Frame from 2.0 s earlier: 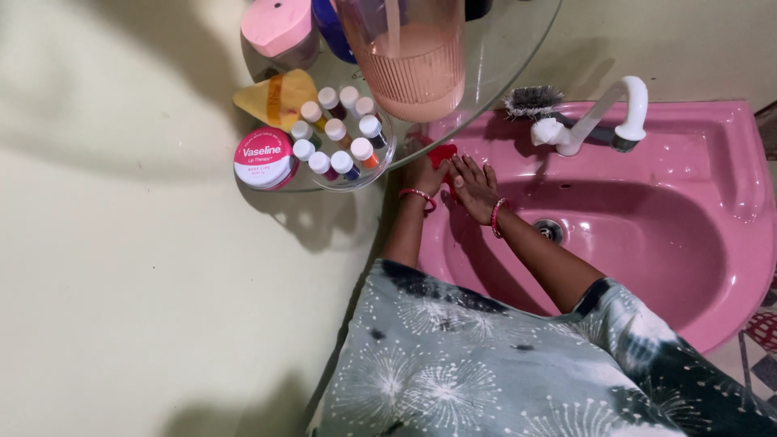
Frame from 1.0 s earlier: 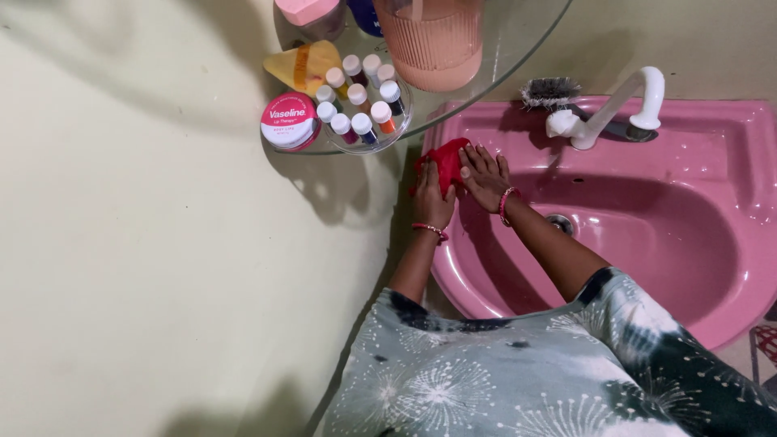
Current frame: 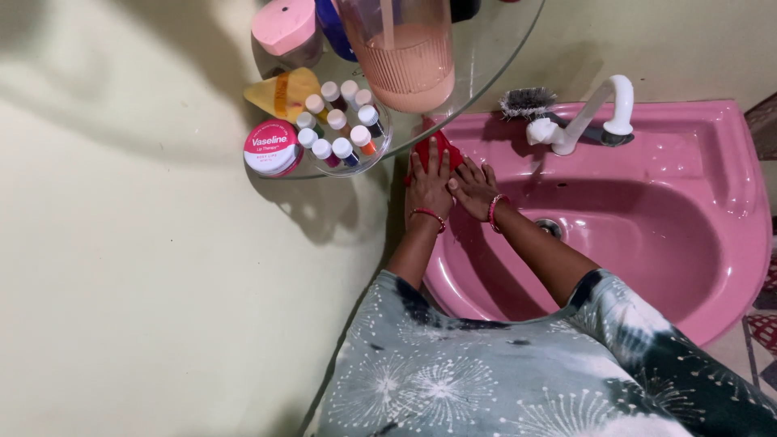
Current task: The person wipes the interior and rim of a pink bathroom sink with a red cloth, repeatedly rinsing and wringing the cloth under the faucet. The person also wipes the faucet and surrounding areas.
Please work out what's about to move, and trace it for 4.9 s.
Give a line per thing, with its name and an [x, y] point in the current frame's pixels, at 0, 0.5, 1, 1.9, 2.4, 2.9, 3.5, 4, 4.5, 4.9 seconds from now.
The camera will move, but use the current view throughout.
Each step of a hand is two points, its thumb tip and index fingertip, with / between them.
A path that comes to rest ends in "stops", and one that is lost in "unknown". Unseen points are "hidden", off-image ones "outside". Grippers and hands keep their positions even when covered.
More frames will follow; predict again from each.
red cloth: [437, 153] [439, 147] [443, 184] [475, 149] [480, 141] [481, 140] [496, 145] [496, 140] [463, 163] [470, 171]
left hand: [448, 180]/[444, 149] [454, 179]/[445, 143] [449, 217]/[444, 184] [453, 169]/[456, 131] [458, 163]/[463, 126] [460, 163]/[455, 122] [472, 163]/[469, 128] [466, 164]/[466, 125] [472, 190]/[467, 159] [476, 202]/[474, 164]
right hand: [449, 183]/[451, 173] [454, 178]/[453, 166] [452, 204]/[469, 179] [470, 158]/[494, 136] [471, 149]/[497, 127] [474, 151]/[503, 129] [481, 156]/[510, 153] [476, 143]/[517, 139] [473, 187]/[480, 173] [467, 201]/[486, 188]

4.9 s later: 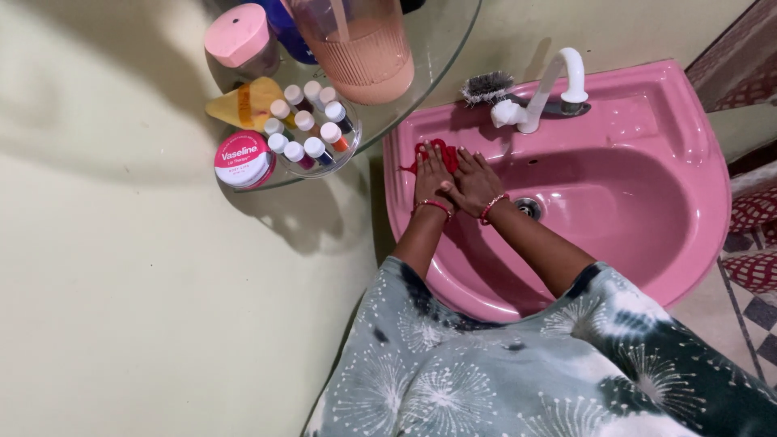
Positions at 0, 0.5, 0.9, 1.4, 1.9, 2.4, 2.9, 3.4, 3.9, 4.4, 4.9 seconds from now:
red cloth: [438, 157] [439, 156] [438, 151] [442, 157] [443, 135] [470, 123] [492, 142] [484, 141] [444, 152] [439, 170] [509, 181]
left hand: [450, 185]/[441, 149] [451, 185]/[435, 149] [448, 184]/[436, 147] [452, 200]/[440, 153] [451, 151]/[432, 121] [469, 162]/[468, 128] [493, 174]/[495, 144] [485, 176]/[489, 138] [458, 178]/[438, 147] [441, 185]/[428, 166] [520, 189]/[506, 170]
right hand: [440, 185]/[457, 171] [435, 189]/[444, 160] [433, 183]/[446, 159] [436, 193]/[447, 160] [442, 170]/[451, 138] [456, 148]/[481, 127] [476, 169]/[505, 136] [469, 162]/[495, 129] [432, 177]/[450, 149] [433, 196]/[444, 168] [507, 175]/[503, 180]

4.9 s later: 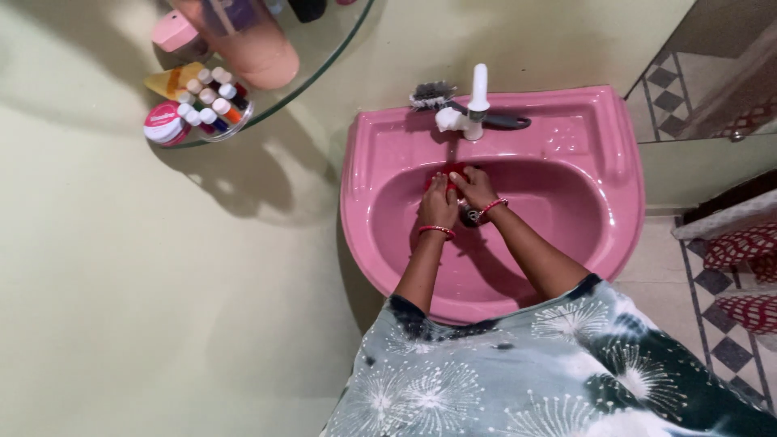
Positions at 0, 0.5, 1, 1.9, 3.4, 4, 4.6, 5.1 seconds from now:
red cloth: [450, 177] [562, 103] [522, 102] [543, 102] [518, 137] [512, 135] [535, 128] [573, 123]
left hand: [453, 183]/[443, 166] [559, 126]/[546, 90] [518, 127]/[501, 95] [536, 128]/[502, 90] [530, 156]/[503, 132] [518, 163]/[505, 134] [555, 157]/[535, 123] [584, 157]/[577, 124]
right hand: [453, 172]/[452, 178] [569, 106]/[581, 99] [526, 114]/[536, 99] [556, 112]/[582, 87] [528, 167]/[544, 141] [515, 166]/[527, 136] [536, 148]/[551, 127] [562, 150]/[592, 124]

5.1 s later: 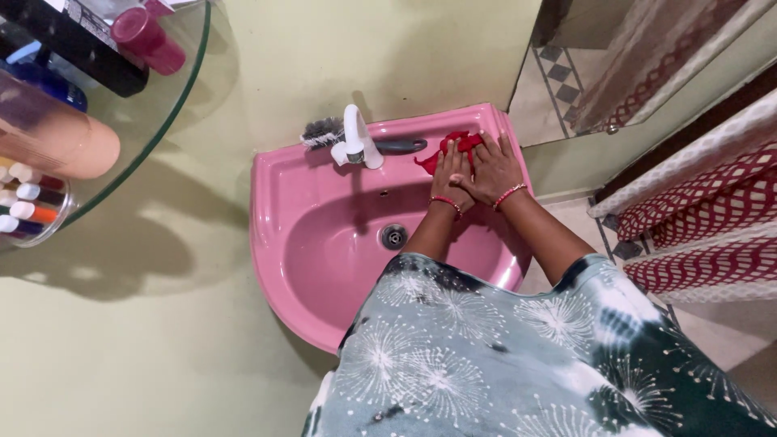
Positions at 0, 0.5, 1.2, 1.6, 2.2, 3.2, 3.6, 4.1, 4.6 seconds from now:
red cloth: [459, 148] [475, 181] [499, 132] [490, 123] [492, 100] [493, 107] [491, 111] [493, 114] [496, 156]
left hand: [476, 178]/[465, 146] [475, 202]/[472, 194] [509, 154]/[495, 124] [506, 147]/[507, 120] [516, 123]/[502, 97] [533, 150]/[505, 97] [530, 162]/[500, 101] [532, 169]/[496, 102] [525, 212]/[492, 153]
right hand: [450, 178]/[475, 147] [481, 206]/[487, 193] [513, 142]/[508, 136] [498, 128]/[505, 130] [507, 114]/[506, 98] [497, 114]/[502, 99] [503, 110]/[503, 108] [500, 120]/[507, 107] [500, 171]/[511, 152]

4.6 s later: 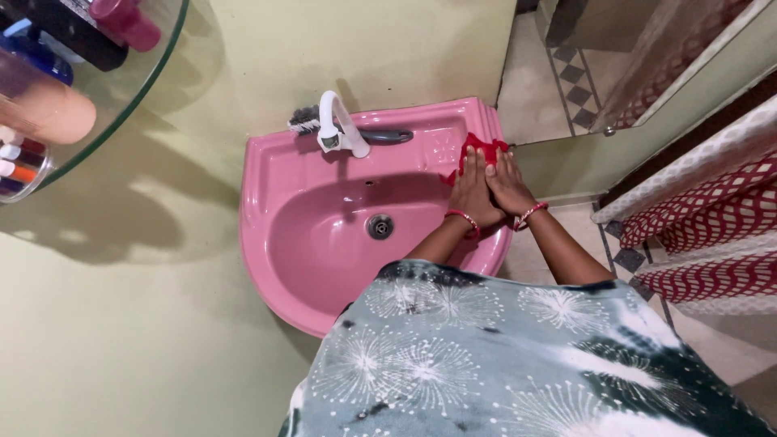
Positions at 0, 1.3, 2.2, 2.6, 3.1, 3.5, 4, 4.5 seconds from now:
red cloth: [484, 153] [468, 283] [396, 238] [465, 184] [459, 171] [449, 173] [446, 164] [456, 162]
left hand: [509, 209]/[479, 149] [458, 327]/[457, 315] [384, 239]/[384, 234] [454, 208]/[462, 181] [448, 193]/[454, 166] [442, 189]/[443, 152] [433, 203]/[437, 168] [447, 209]/[446, 166]
right hand: [488, 168]/[502, 150] [449, 293]/[466, 272] [412, 241]/[405, 236] [466, 210]/[465, 186] [459, 198]/[457, 175] [460, 185]/[457, 167] [454, 186]/[451, 159] [457, 193]/[458, 164]

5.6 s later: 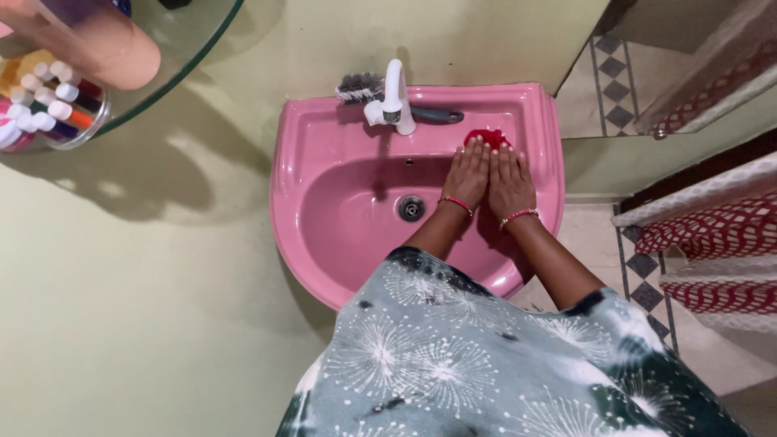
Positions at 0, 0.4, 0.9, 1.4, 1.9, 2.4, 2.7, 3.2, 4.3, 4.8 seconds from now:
red cloth: [487, 142] [506, 147] [510, 142] [452, 133] [498, 133] [507, 141] [454, 135] [418, 142] [428, 143] [409, 142]
left hand: [482, 171]/[487, 144] [492, 172]/[500, 146] [493, 169]/[503, 145] [436, 163]/[440, 138] [484, 166]/[486, 138] [489, 171]/[497, 146] [441, 168]/[443, 141] [413, 173]/[410, 144] [422, 173]/[422, 145] [400, 177]/[398, 147]
right hand: [495, 178]/[497, 150] [502, 178]/[506, 150] [508, 172]/[514, 146] [450, 163]/[450, 136] [501, 165]/[504, 137] [500, 175]/[506, 147] [452, 168]/[455, 140] [433, 171]/[426, 141] [450, 172]/[441, 144] [407, 176]/[408, 144]

